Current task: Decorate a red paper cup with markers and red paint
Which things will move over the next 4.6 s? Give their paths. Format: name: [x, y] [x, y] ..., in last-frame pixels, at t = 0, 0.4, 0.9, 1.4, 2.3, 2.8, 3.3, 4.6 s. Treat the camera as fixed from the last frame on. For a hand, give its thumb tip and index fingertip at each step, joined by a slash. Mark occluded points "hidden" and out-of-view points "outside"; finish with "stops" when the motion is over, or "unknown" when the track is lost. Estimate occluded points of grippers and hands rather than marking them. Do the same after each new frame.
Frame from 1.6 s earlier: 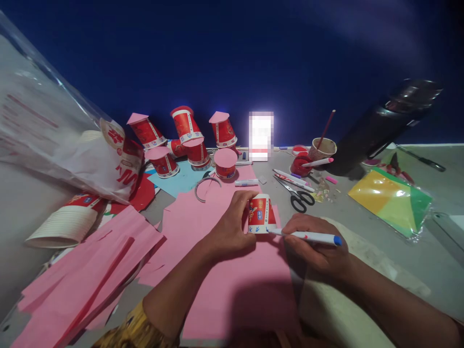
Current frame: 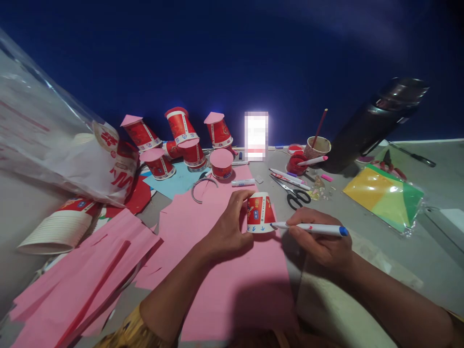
white marker with blue end: [310, 228] [311, 228] [311, 230] [310, 227] [319, 222] stops
left hand: [259, 235]/[259, 196] [261, 235]/[259, 197] [270, 235]/[260, 196] [271, 236]/[260, 196] [265, 230]/[255, 190] [268, 231]/[255, 190] [267, 229]/[256, 189] [268, 236]/[260, 195]
right hand: [292, 226]/[287, 229] [294, 226]/[288, 231] [293, 229]/[289, 234] [294, 226]/[289, 232] [299, 219]/[296, 222] [300, 223]/[296, 224] [299, 221]/[294, 224] [298, 225]/[288, 216]

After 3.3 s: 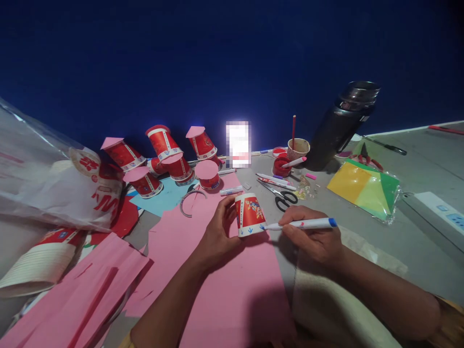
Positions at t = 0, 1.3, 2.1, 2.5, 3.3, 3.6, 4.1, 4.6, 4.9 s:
white marker with blue end: [300, 224] [299, 231] [280, 247] [284, 247] [301, 234] [297, 235] [298, 237] [314, 226] [313, 217]
left hand: [256, 236]/[241, 197] [257, 243]/[246, 203] [262, 246]/[246, 205] [265, 245]/[246, 206] [263, 244]/[244, 200] [265, 246]/[247, 202] [265, 243]/[245, 202] [264, 241]/[243, 200] [256, 238]/[239, 198]
right hand: [282, 226]/[277, 229] [281, 230]/[270, 222] [277, 240]/[275, 249] [278, 240]/[276, 249] [283, 232]/[279, 237] [281, 233]/[277, 238] [280, 235]/[277, 241] [288, 224]/[282, 221] [281, 217]/[274, 209]

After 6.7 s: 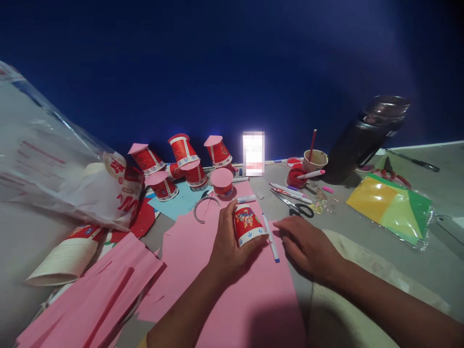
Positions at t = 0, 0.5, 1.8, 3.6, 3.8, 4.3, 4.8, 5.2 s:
red paper cup with white rim: [248, 225] [258, 232] [255, 232] hidden [250, 221] [256, 225] [259, 228] [259, 228]
white marker with pink end: [312, 175] [312, 175] [312, 175] [314, 173] [309, 188] [317, 229] [311, 243] [308, 242]
left hand: [263, 234]/[237, 202] [263, 241]/[247, 206] [266, 237]/[243, 205] unknown
right hand: [285, 236]/[273, 229] [272, 247]/[274, 249] [287, 236]/[282, 237] [317, 165]/[321, 176] [309, 180]/[307, 186] [304, 227]/[304, 230] [291, 241]/[295, 247] [288, 239]/[293, 248]

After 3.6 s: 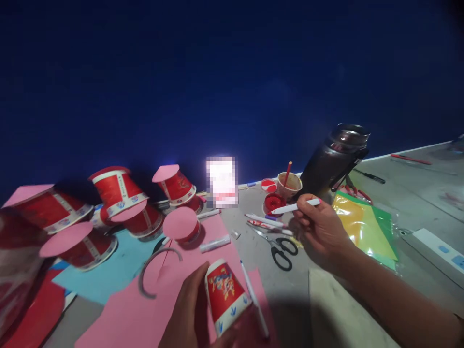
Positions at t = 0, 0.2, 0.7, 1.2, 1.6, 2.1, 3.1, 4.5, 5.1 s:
red paper cup with white rim: hidden [226, 287] [233, 302] [238, 304] [237, 305] [239, 305] [240, 308] [236, 309] [243, 307]
white marker with pink end: [295, 207] [296, 234] [316, 300] [315, 335] [310, 333] [311, 327] [310, 344] [293, 290] [287, 280]
right hand: [298, 198]/[303, 207] [294, 226]/[291, 228] [299, 305]/[299, 303] [286, 346]/outside [281, 341]/outside [285, 335]/[287, 344] outside [290, 300]/[286, 287] [283, 283]/[285, 279]

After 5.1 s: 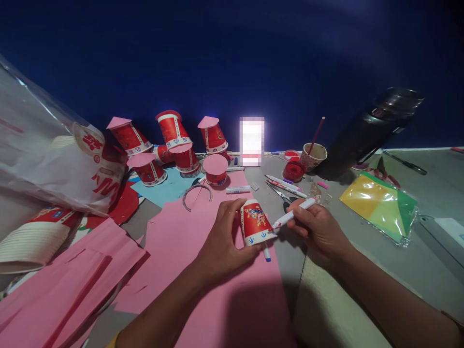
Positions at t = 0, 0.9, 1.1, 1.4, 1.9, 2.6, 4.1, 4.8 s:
white marker with pink end: [293, 214] [291, 217] [293, 216] [296, 215] [293, 218] [296, 217] [300, 223] [304, 226]
right hand: [291, 206]/[291, 214] [286, 211]/[287, 221] [289, 209]/[290, 218] [291, 209]/[291, 216] [288, 212]/[289, 219] [290, 211]/[291, 217] [292, 221]/[291, 223] [293, 227]/[292, 228]

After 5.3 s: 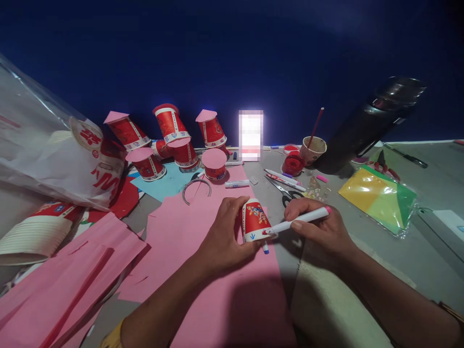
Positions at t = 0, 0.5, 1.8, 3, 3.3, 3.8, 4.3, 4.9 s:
red paper cup with white rim: [256, 220] [257, 220] [254, 214] [239, 200] [237, 201] [232, 194] [238, 207] [238, 207]
white marker with pink end: [299, 220] [303, 218] [304, 205] [311, 158] [318, 156] [320, 161] [322, 162] [326, 159]
left hand: [268, 240]/[254, 200] [266, 240]/[255, 200] [264, 231]/[250, 194] [253, 201]/[226, 185] [251, 201]/[225, 186] [232, 206]/[230, 180] [245, 225]/[237, 187] [299, 173]/[280, 143]
right hand: [288, 221]/[288, 224] [293, 219]/[293, 221] [297, 201]/[298, 204] [312, 155]/[306, 159] [319, 152]/[313, 157] [323, 156]/[317, 161] [324, 156]/[317, 160] [329, 154]/[321, 158]

